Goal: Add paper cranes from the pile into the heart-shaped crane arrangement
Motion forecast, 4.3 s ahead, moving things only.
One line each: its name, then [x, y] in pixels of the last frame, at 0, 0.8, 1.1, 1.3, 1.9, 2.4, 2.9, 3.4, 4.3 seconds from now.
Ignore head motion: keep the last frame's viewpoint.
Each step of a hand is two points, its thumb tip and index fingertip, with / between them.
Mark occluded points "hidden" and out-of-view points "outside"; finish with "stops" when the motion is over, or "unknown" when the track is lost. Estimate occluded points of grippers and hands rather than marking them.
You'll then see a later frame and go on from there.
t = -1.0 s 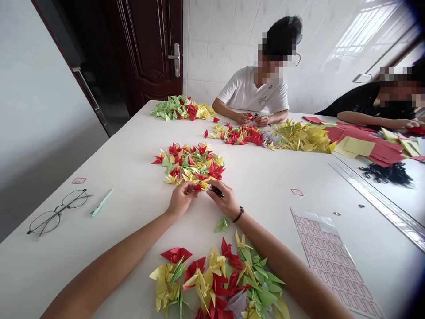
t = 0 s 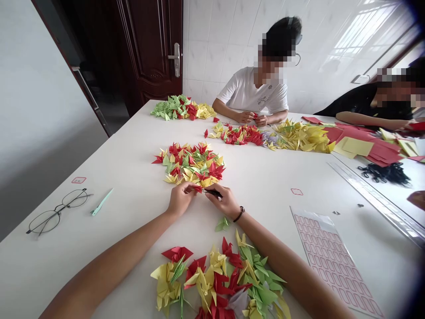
red paper crane: [197, 189] [199, 192] [199, 192] [199, 192] [198, 189] [198, 185] [202, 200] stops
green paper crane: [222, 223] [222, 223] [222, 223] [222, 223] [222, 223] [222, 223] [222, 223] [225, 224] [204, 192]
left hand: [198, 190]/[199, 188] [201, 191]/[201, 190] [201, 192]/[202, 189] [200, 192]/[201, 190] [203, 190]/[200, 190] [201, 187]/[197, 198] [219, 221]/[216, 217] [224, 227]/[230, 221] [203, 192]/[200, 189]
right hand: [206, 194]/[204, 191] [205, 194]/[204, 191] [205, 193]/[204, 192] [205, 194]/[205, 192] [207, 192]/[207, 190] [210, 191]/[212, 187] [210, 190]/[211, 186] [211, 188]/[212, 185] [207, 195]/[209, 190]

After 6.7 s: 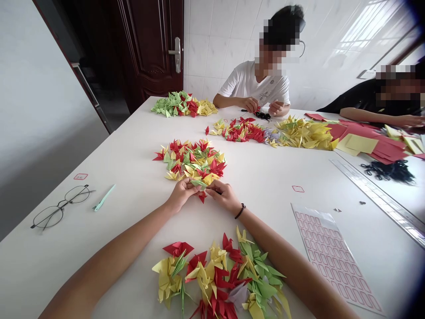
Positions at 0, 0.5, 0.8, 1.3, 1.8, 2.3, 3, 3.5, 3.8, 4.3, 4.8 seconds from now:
left hand: [204, 187]/[201, 183] [204, 189]/[200, 184] [204, 188]/[200, 184] [204, 188]/[199, 185] [202, 186]/[199, 181] [199, 188]/[198, 186] [197, 190]/[200, 188] stops

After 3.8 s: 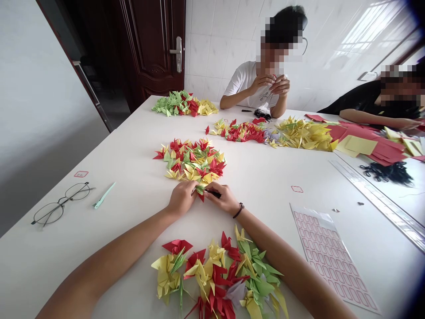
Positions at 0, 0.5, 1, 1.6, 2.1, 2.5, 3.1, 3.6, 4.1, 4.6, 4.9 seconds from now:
black thread snips: [214, 193] [213, 193] [213, 191] [213, 193] [212, 193] [212, 193] [214, 189] [216, 188] [222, 182] stops
red paper crane: [202, 198] [202, 198] [202, 198] [202, 198] [202, 198] [202, 198] [202, 198] [202, 198] [207, 206] [211, 192] [209, 188]
left hand: [195, 189]/[200, 187] [193, 188]/[198, 187] [195, 189]/[198, 187] [194, 191]/[196, 192] [194, 191]/[196, 193] [194, 191]/[196, 193] [198, 186]/[193, 191] [198, 182]/[195, 195] [215, 209]/[212, 208] [212, 205]/[214, 198] [209, 201]/[208, 191]
right hand: [204, 194]/[205, 193] [207, 197]/[205, 191] [206, 193]/[205, 190] [205, 193]/[205, 193] [205, 193]/[204, 192] [205, 192]/[205, 193] [207, 190]/[207, 187] [207, 189]/[209, 186] [215, 179]/[219, 178] stops

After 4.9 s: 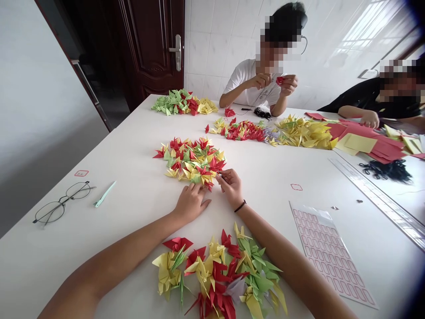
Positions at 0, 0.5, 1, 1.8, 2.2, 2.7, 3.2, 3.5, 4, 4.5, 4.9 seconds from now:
black thread snips: [221, 177] [222, 178] [221, 178] [222, 180] [219, 187] [218, 189] [220, 188] [219, 188] [215, 189] stops
red paper crane: [226, 240] [226, 240] [224, 239] [204, 186] [205, 186] [204, 186] [206, 183] [206, 184] stops
left hand: [209, 199]/[208, 189] [227, 238]/[230, 228] [224, 239]/[224, 236] [210, 190]/[207, 186] [206, 187]/[203, 184] [203, 183]/[202, 181] [209, 191]/[205, 178] [208, 189]/[206, 185] [204, 185]/[202, 184] [202, 185]/[202, 184] [201, 186]/[202, 184]
right hand: [216, 176]/[220, 175] [217, 175]/[220, 176] [216, 176]/[220, 176] [215, 178]/[217, 175] [208, 186]/[215, 187] [207, 189]/[211, 188] [209, 186]/[213, 185] [208, 187]/[211, 187] [205, 191]/[208, 188] stops

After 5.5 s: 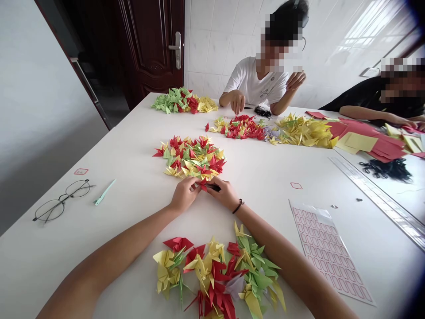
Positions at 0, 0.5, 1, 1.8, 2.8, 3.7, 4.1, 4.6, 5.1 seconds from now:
left hand: [201, 186]/[203, 184] [201, 186]/[203, 185] [202, 187]/[203, 185] [203, 187]/[202, 185] [205, 188]/[206, 184] [201, 181]/[198, 180] [200, 181]/[196, 177] [201, 181]/[199, 179] [201, 182]/[199, 179]
right hand: [205, 188]/[209, 188] [204, 187]/[211, 189] [204, 187]/[210, 190] [205, 188]/[208, 184] [207, 188]/[208, 189] [204, 189]/[204, 179] [204, 189]/[205, 181] [204, 188]/[207, 185] [204, 188]/[207, 188]

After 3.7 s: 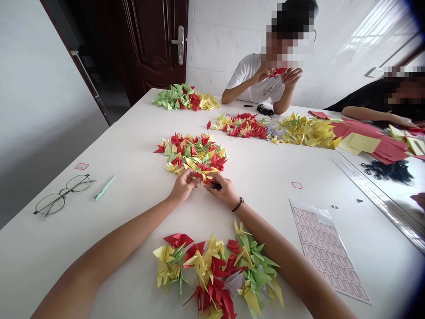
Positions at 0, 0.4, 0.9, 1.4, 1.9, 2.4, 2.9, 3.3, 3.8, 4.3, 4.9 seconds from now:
black thread snips: [216, 185] [215, 184] [216, 185] [216, 185] [215, 185] [215, 185] [214, 185] [219, 182] [221, 178] [222, 177] [228, 172]
red paper crane: [199, 176] [198, 176] [200, 177] [200, 178] [199, 179] [199, 179] [199, 178] [203, 176] [206, 181] stops
right hand: [205, 186]/[205, 176] [204, 186]/[206, 178] [205, 185]/[208, 182] [205, 185]/[208, 185] [205, 184]/[210, 186] [205, 184]/[211, 187] [204, 186]/[209, 185] [209, 182]/[210, 176] [212, 178]/[212, 168] [224, 168]/[220, 175] [217, 170]/[216, 166]

